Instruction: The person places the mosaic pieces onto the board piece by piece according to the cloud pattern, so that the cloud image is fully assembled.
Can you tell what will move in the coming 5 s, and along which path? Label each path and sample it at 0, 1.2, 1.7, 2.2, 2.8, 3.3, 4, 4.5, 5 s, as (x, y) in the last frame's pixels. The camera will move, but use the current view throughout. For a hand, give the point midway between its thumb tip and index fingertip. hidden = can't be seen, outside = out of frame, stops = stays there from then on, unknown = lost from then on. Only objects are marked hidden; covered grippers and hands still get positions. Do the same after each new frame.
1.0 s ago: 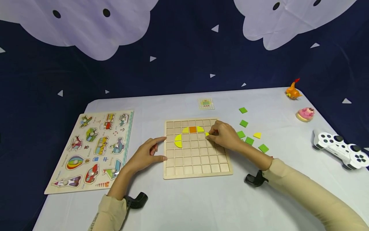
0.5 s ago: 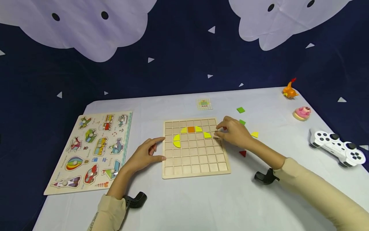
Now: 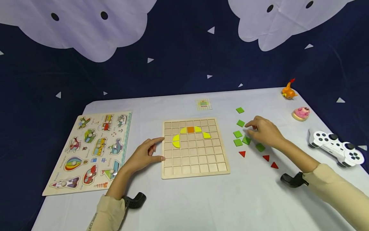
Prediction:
yellow quarter-circle tile: hidden (250, 134) (251, 135) (251, 133) (250, 133) (239, 134) (215, 141) (210, 142) (207, 142)
right hand: (248, 130) (255, 136) (254, 136) (254, 135) (253, 135) (241, 136) (217, 143) (211, 143) (209, 145)

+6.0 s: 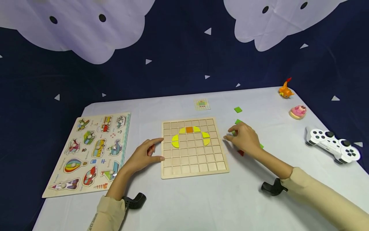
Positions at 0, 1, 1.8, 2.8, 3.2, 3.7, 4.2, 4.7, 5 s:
green square tile: (235, 133) (231, 130) (193, 134) (183, 136) stops
right hand: (228, 135) (234, 132) (196, 136) (185, 138) (184, 139) (184, 139) (184, 139) (190, 137) (208, 131)

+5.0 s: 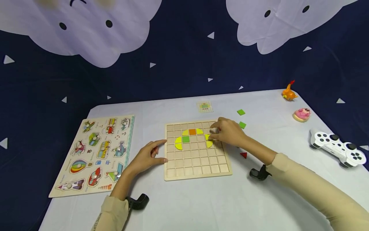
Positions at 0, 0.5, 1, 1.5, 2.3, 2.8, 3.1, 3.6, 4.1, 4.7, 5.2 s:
green square tile: (242, 125) (242, 125) (242, 125) (241, 125) (219, 127) (205, 133) (200, 135) (195, 138) stops
right hand: (211, 133) (240, 125) (246, 126) (244, 126) (223, 129) (208, 134) (203, 136) (197, 140) (197, 141) (196, 140) (214, 126)

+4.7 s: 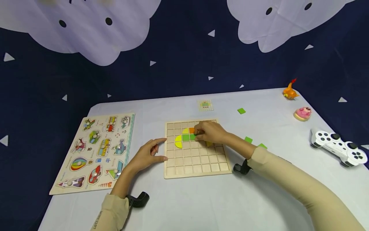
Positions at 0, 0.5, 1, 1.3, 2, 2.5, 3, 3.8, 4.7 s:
green square tile: (241, 111) (241, 111) (241, 110) (241, 111) (241, 114) (235, 118) (221, 126) (202, 136) (200, 136)
right hand: (196, 139) (214, 125) (238, 112) (242, 111) (244, 115) (237, 119) (224, 127) (203, 137) (207, 134)

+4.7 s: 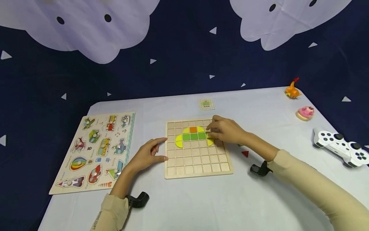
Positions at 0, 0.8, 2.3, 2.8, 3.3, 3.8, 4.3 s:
green square tile: hidden (241, 142) (221, 139) (209, 141) (200, 143) (192, 145) (186, 144)
right hand: (208, 134) (240, 139) (222, 142) (210, 144) (201, 145) (194, 146) (188, 146)

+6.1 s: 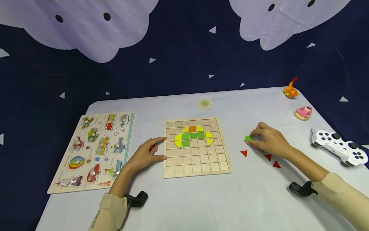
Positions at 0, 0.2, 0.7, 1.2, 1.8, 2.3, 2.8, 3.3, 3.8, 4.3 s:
green square tile: (248, 139) (248, 139) (241, 138) (225, 137) (207, 140) (195, 143) stops
right hand: (251, 141) (251, 142) (243, 140) (227, 139) (208, 142) (197, 144) (195, 145) (205, 140) (239, 142) (256, 147)

